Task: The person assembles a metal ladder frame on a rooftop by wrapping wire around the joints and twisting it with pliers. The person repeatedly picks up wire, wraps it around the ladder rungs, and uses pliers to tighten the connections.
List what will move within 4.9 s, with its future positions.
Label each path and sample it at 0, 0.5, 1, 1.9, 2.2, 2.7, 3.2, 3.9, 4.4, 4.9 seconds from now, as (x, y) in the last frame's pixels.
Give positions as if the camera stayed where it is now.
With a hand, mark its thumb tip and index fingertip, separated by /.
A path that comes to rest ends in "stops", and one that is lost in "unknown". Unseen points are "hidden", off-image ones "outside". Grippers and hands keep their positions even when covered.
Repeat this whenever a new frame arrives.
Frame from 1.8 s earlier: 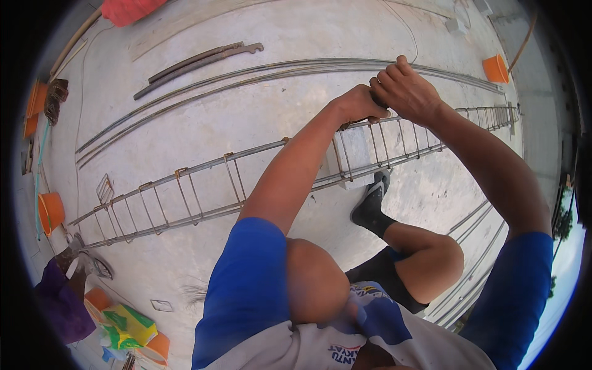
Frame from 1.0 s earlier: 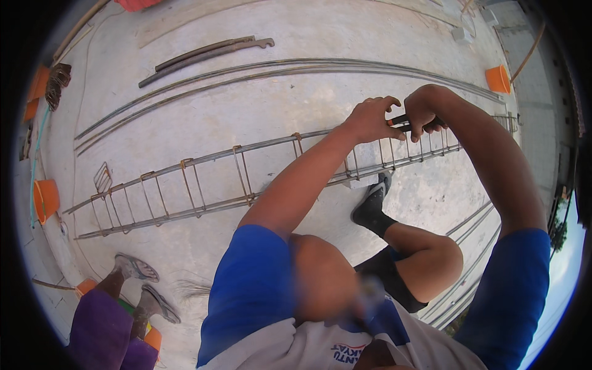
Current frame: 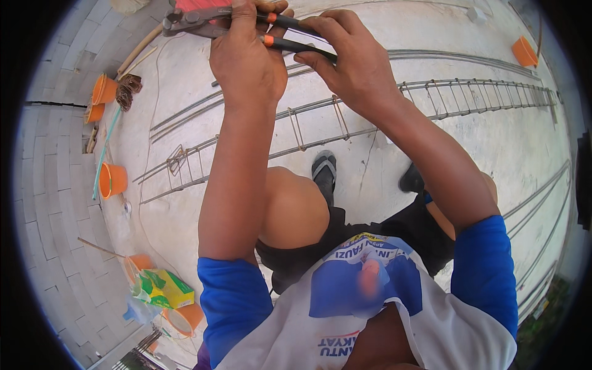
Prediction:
pliers with black and orange handles: (254, 30) (314, 107) (365, 119) (354, 119) stops
single strand of tie wire: hidden (359, 44) (429, 91) (400, 98) (405, 91) hidden hidden (408, 90) (440, 128) (462, 164)
bundle of tie wires: (244, 258) (244, 258) (244, 258) (244, 258) (244, 258) (257, 260) (285, 264) (131, 185) (476, 141) (500, 156)
left hand: (231, 3)/(251, 2) (324, 82)/(322, 79) (348, 95)/(333, 87) (299, 132)/(298, 135) (276, 115)/(263, 103) (279, 247)/(264, 253) (294, 262)/(294, 264) (142, 222)/(137, 220) (481, 150)/(480, 144) (494, 176)/(526, 170)
right hand: (304, 53)/(308, 27) (399, 51)/(399, 49) (451, 109)/(451, 110) (430, 103)/(432, 104) (429, 93)/(429, 94) (446, 97)/(448, 95) (421, 99)/(426, 98) (436, 111)/(439, 108) (507, 203)/(529, 177) (509, 216)/(509, 218)

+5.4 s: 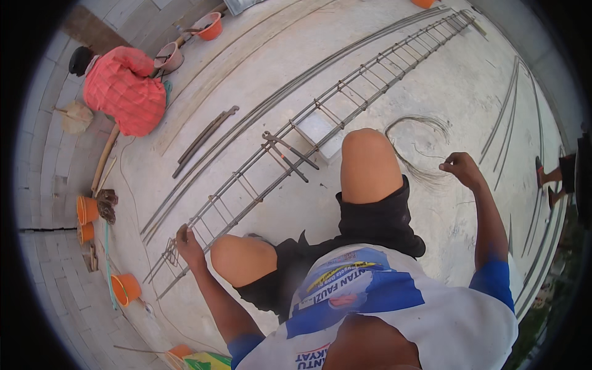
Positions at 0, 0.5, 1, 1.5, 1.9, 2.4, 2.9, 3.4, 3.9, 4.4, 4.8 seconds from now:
single strand of tie wire: (429, 155) (328, 152) (238, 154) (241, 144) (235, 173) (206, 233) (229, 212) (285, 206) (280, 204) (271, 198) (265, 200)
left hand: (188, 229)/(184, 225) (366, 260)/(370, 248) (308, 246)/(314, 240) (275, 266)/(273, 265) (208, 257)/(208, 254) (179, 238)/(188, 230) (215, 205)/(220, 197) (253, 192)/(251, 192) (264, 192)/(264, 193) (255, 191)/(250, 187) (254, 191)/(254, 187)
right hand: (443, 167)/(449, 165) (317, 75)/(334, 71) (239, 145)/(247, 137) (240, 133)/(261, 135) (239, 178)/(258, 173) (225, 235)/(232, 218) (238, 220)/(240, 213) (292, 214)/(290, 211) (288, 213)/(286, 211) (281, 203)/(276, 198) (270, 200)/(268, 203)

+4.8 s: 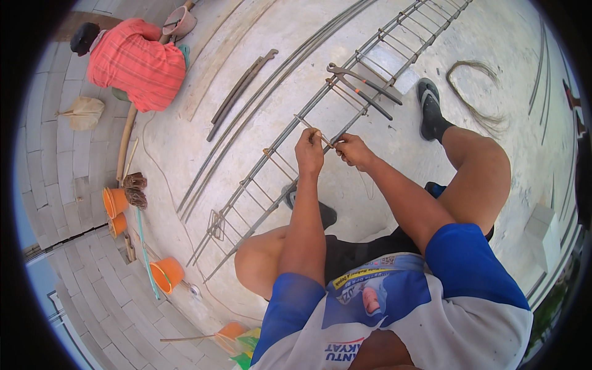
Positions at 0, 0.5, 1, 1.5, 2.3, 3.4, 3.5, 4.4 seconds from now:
left hand: (319, 134)/(317, 130) (324, 135)/(323, 136) (332, 155)/(329, 151) (322, 141)/(321, 145) (331, 146)/(329, 146) (330, 154)/(321, 148) (329, 156)/(324, 150) (326, 140)/(326, 140)

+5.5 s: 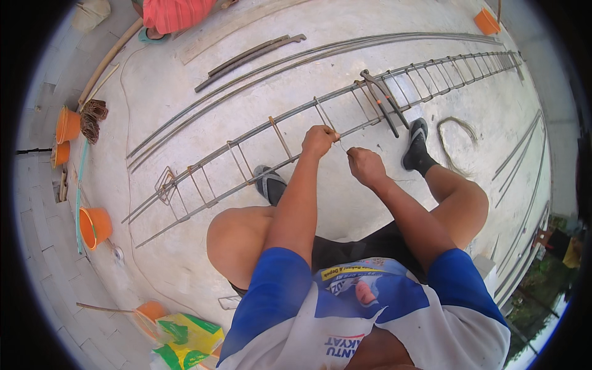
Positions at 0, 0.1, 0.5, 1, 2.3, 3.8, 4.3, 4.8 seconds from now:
pliers with black and orange handles: (384, 100) (384, 100) (384, 100) (380, 91) (387, 145) (375, 149) (378, 137) (363, 118)
single strand of tie wire: (343, 147) (338, 142) (344, 138) (362, 135) (333, 86) hidden hidden hidden
left hand: (339, 136)/(334, 137) (340, 135)/(335, 137) (340, 135)/(335, 137) (330, 127)/(324, 131) (344, 112)/(342, 118) (374, 153)/(374, 139) (382, 146)/(379, 129) (371, 118)/(360, 105)
right hand: (351, 157)/(351, 156) (343, 149)/(343, 149) (350, 144)/(351, 143) (375, 103)/(387, 101) (393, 155)/(391, 133) (385, 164)/(392, 156) (394, 149)/(399, 148) (367, 103)/(363, 97)

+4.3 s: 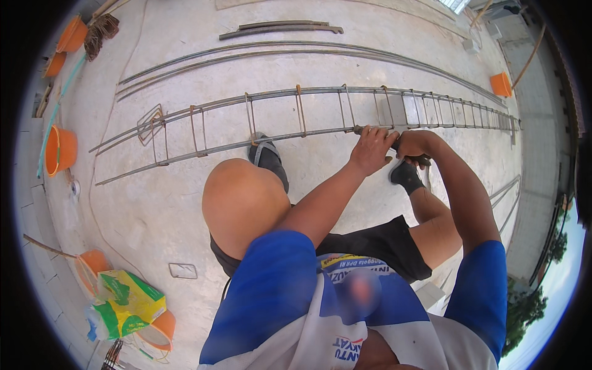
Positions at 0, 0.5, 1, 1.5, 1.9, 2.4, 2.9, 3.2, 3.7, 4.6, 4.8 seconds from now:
pliers with black and orange handles: (392, 141) (387, 119) (393, 134) (368, 167) (385, 156) (385, 157) (381, 165) (386, 155) (388, 156) (379, 166) (382, 167)
left hand: (390, 150)/(394, 134) (388, 123)/(382, 108) (386, 143)/(391, 125) (371, 169)/(374, 168) (382, 162)/(389, 154) (385, 159)/(389, 155) (382, 162)/(388, 158) (389, 157)/(394, 150) (388, 156)/(395, 149) (378, 166)/(384, 159) (372, 164)/(383, 150)
right hand: (401, 156)/(405, 157) (395, 108)/(393, 101) (399, 140)/(405, 139) (367, 181)/(366, 186) (392, 171)/(395, 165) (391, 169)/(401, 164) (387, 180)/(391, 175) (395, 163)/(400, 161) (401, 163)/(405, 149) (385, 182)/(388, 174) (388, 180)/(386, 176)

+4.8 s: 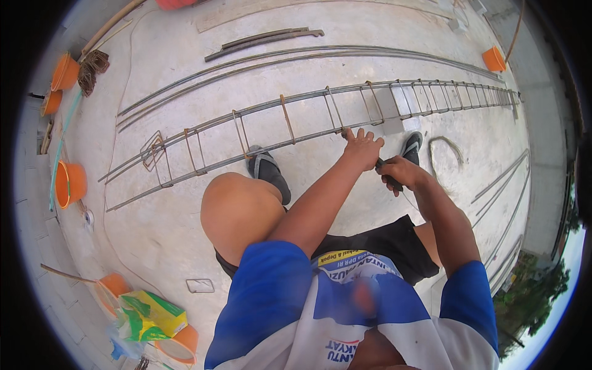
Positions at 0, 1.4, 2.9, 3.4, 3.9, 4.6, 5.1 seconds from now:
pliers with black and orange handles: (377, 163) (384, 116) (391, 105) stops
single strand of tie wire: hidden (366, 164) (372, 93) (393, 83) (354, 115) (324, 95) (324, 94)
left hand: (368, 161)/(376, 145) (354, 127)/(358, 131) (375, 86)/(369, 85) (387, 79)/(365, 78) (314, 80)/(308, 73) (322, 80)/(319, 87) (323, 78)/(321, 81)
right hand: (384, 174)/(383, 171) (381, 145)/(387, 116) (373, 100)/(371, 100) (414, 91)/(408, 80) (364, 122)/(359, 123) (333, 99)/(330, 104) (330, 99)/(329, 107)

